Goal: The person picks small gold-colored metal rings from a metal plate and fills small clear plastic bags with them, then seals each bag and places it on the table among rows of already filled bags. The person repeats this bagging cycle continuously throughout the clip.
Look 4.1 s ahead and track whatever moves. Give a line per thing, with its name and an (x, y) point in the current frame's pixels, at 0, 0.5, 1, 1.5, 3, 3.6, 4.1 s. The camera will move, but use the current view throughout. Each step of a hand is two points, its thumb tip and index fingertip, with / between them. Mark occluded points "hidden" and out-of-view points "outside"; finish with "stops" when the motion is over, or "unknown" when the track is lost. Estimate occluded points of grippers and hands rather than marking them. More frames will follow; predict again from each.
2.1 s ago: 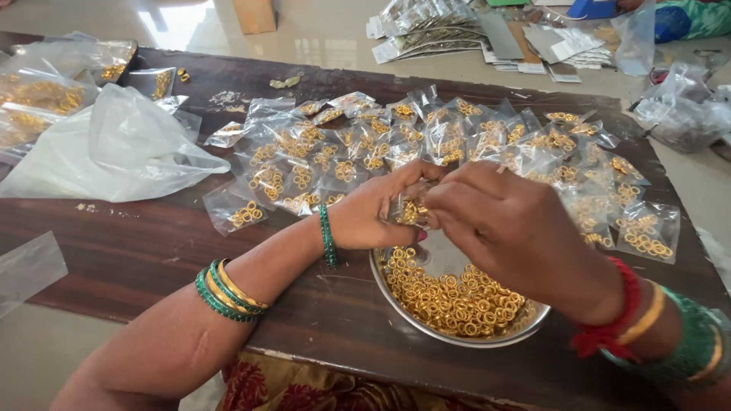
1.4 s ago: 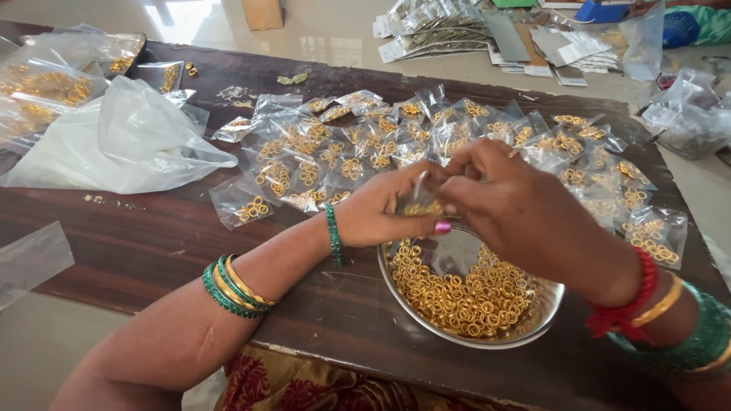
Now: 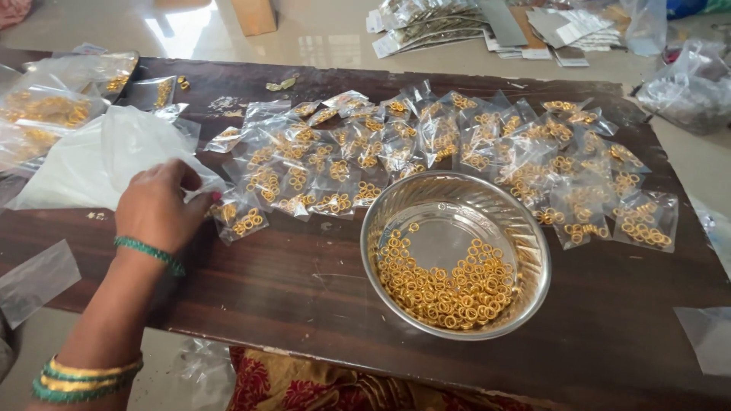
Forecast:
small clear plastic bag: (706, 339) (706, 339) (706, 339) (721, 323) (380, 252) (386, 324) (373, 311)
left hand: (215, 196)/(190, 185) (174, 213)/(155, 192) (135, 299)/(105, 285) (364, 334)/(346, 286) (362, 255)/(351, 236) (380, 295)/(363, 293) (378, 277)/(372, 272)

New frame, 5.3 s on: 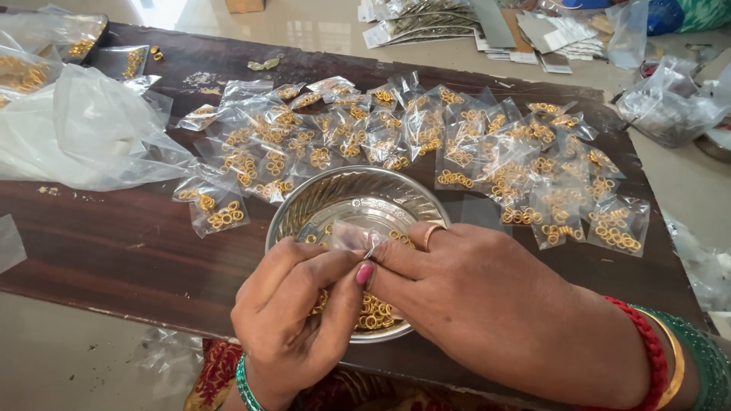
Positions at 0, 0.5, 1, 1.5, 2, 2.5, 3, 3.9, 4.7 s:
small clear plastic bag: (356, 242) (372, 234) (381, 229) (386, 251) (379, 231) (376, 216) (378, 220) (356, 185) (366, 210)
left hand: (355, 264)/(347, 252) (363, 257)/(356, 242) (370, 253)/(364, 235) (393, 300)/(426, 199) (387, 264)/(421, 183) (370, 237)/(414, 168) (372, 236)/(416, 161) (354, 214)/(396, 146) (369, 235)/(401, 161)
right hand: (403, 305)/(373, 272) (413, 306)/(389, 276) (424, 300)/(397, 267) (423, 281)/(402, 254) (409, 261)/(381, 243) (409, 245)/(392, 231) (410, 256)/(406, 230) (406, 321)/(376, 286) (436, 254)/(427, 249)

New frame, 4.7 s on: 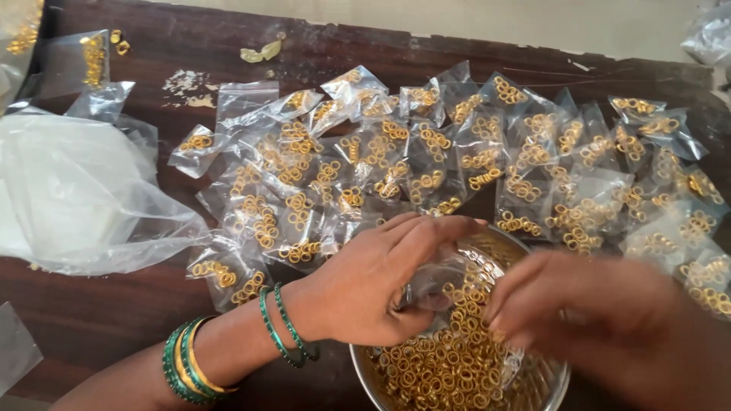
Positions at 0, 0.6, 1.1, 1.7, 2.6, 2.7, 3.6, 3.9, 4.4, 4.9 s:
pinch of small gold rings: (500, 335) (507, 289) (492, 287) (481, 280) (486, 279) hidden hidden hidden hidden hidden
left hand: (436, 309)/(474, 226) (444, 311)/(469, 227) (450, 315)/(472, 225) (455, 325)/(468, 220) (454, 318)/(469, 211) (454, 317)/(470, 212) (453, 321)/(474, 218) (445, 307)/(467, 208) (442, 308)/(466, 215) (452, 319)/(468, 226)
right hand: (523, 343)/(510, 336) (525, 271)/(515, 266) (515, 290)/(498, 276) (517, 300)/(500, 289) (538, 308)/(522, 284) (527, 320)/(507, 294) (495, 316)/(491, 275) (521, 371)/(500, 335) (521, 374)/(499, 357) (511, 336)/(492, 318)

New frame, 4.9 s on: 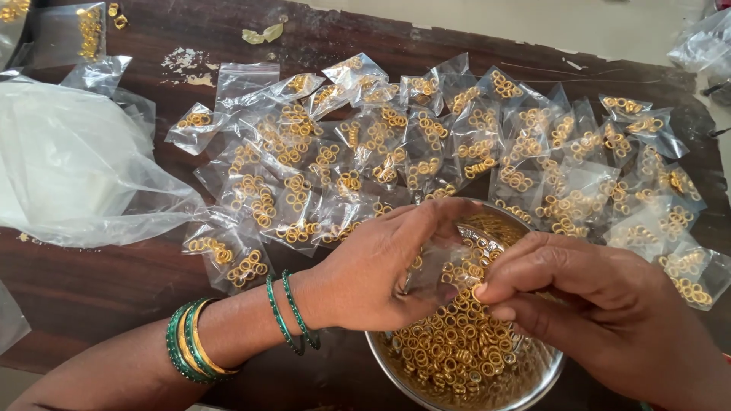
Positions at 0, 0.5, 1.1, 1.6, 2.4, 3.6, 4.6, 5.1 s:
small clear plastic bag: (436, 269) (433, 273) (435, 277) (441, 277) (447, 269) (435, 278) (649, 286) outside
pinch of small gold rings: (480, 292) (476, 279) (474, 268) (476, 269) hidden hidden hidden hidden
left hand: (449, 299)/(470, 205) (448, 300)/(471, 206) (445, 302)/(473, 209) (448, 299)/(474, 206) (446, 298)/(474, 209) (423, 218)/(481, 192) (463, 296)/(479, 243) (450, 246)/(463, 207)
right hand: (509, 316)/(491, 298) (509, 302)/(490, 281) (502, 290)/(496, 269) (501, 293)/(497, 271) (479, 378)/(463, 350) (516, 254)/(517, 216) (568, 269)/(568, 257) (718, 291)/(730, 271)

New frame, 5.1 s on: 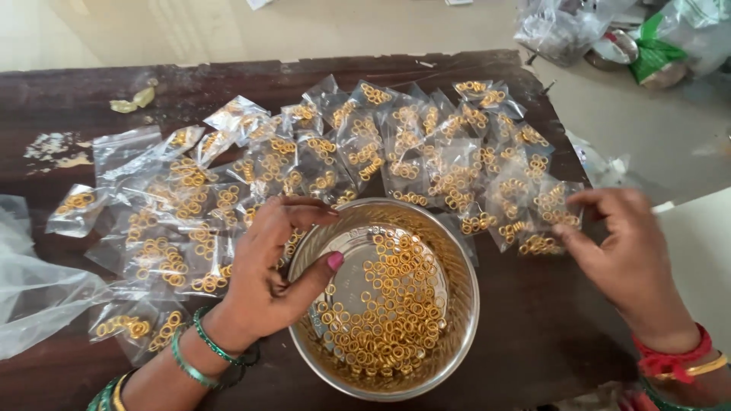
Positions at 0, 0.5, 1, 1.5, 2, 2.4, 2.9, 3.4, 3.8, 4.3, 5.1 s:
small clear plastic bag: (541, 237) (521, 246) (493, 257) stops
small clear plastic bag: (459, 237) (452, 226) (444, 193) (314, 247) (316, 265) (325, 247) (316, 243) (309, 289) (327, 282) (305, 305) (294, 300)
left hand: (334, 259)/(329, 222) (330, 274)/(330, 242) (306, 275)/(301, 255) (319, 272)/(323, 252) (316, 267)/(295, 261) (329, 295)/(319, 259) (321, 264)/(306, 259) (336, 288)/(318, 283) (333, 305)/(327, 296) (331, 324)/(352, 249) (325, 324)/(331, 244)
right hand: (561, 229)/(564, 211) (466, 264)/(459, 245) (492, 209)/(488, 204) (387, 234)/(385, 243) (371, 261)/(370, 266) (375, 242)/(376, 248) (395, 229)/(402, 184) (380, 306)/(360, 293) (389, 333)/(369, 305) (366, 326)/(354, 310) (430, 310)/(417, 286)

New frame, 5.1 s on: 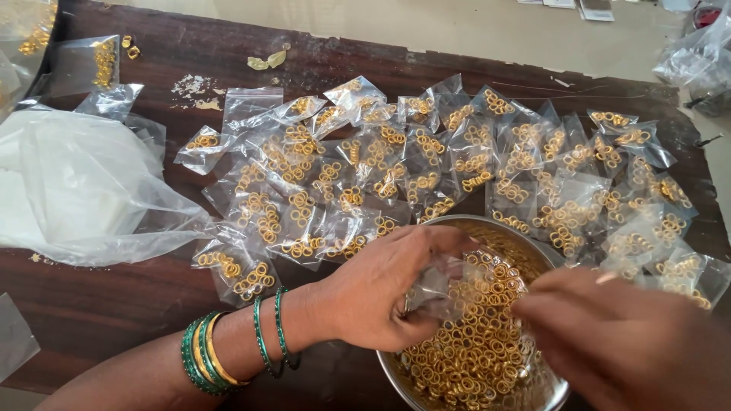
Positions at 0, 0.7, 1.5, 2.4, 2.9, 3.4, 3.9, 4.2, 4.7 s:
pinch of small gold rings: hidden hidden (529, 290) (490, 279) hidden hidden hidden hidden hidden
right hand: (538, 339)/(531, 310) (501, 372)/(498, 348) (538, 282)/(541, 280) (516, 301)/(499, 278) (511, 305)/(498, 282) (512, 307)/(498, 285) (533, 322)/(524, 296) (485, 397)/(457, 358) (517, 385)/(498, 364)

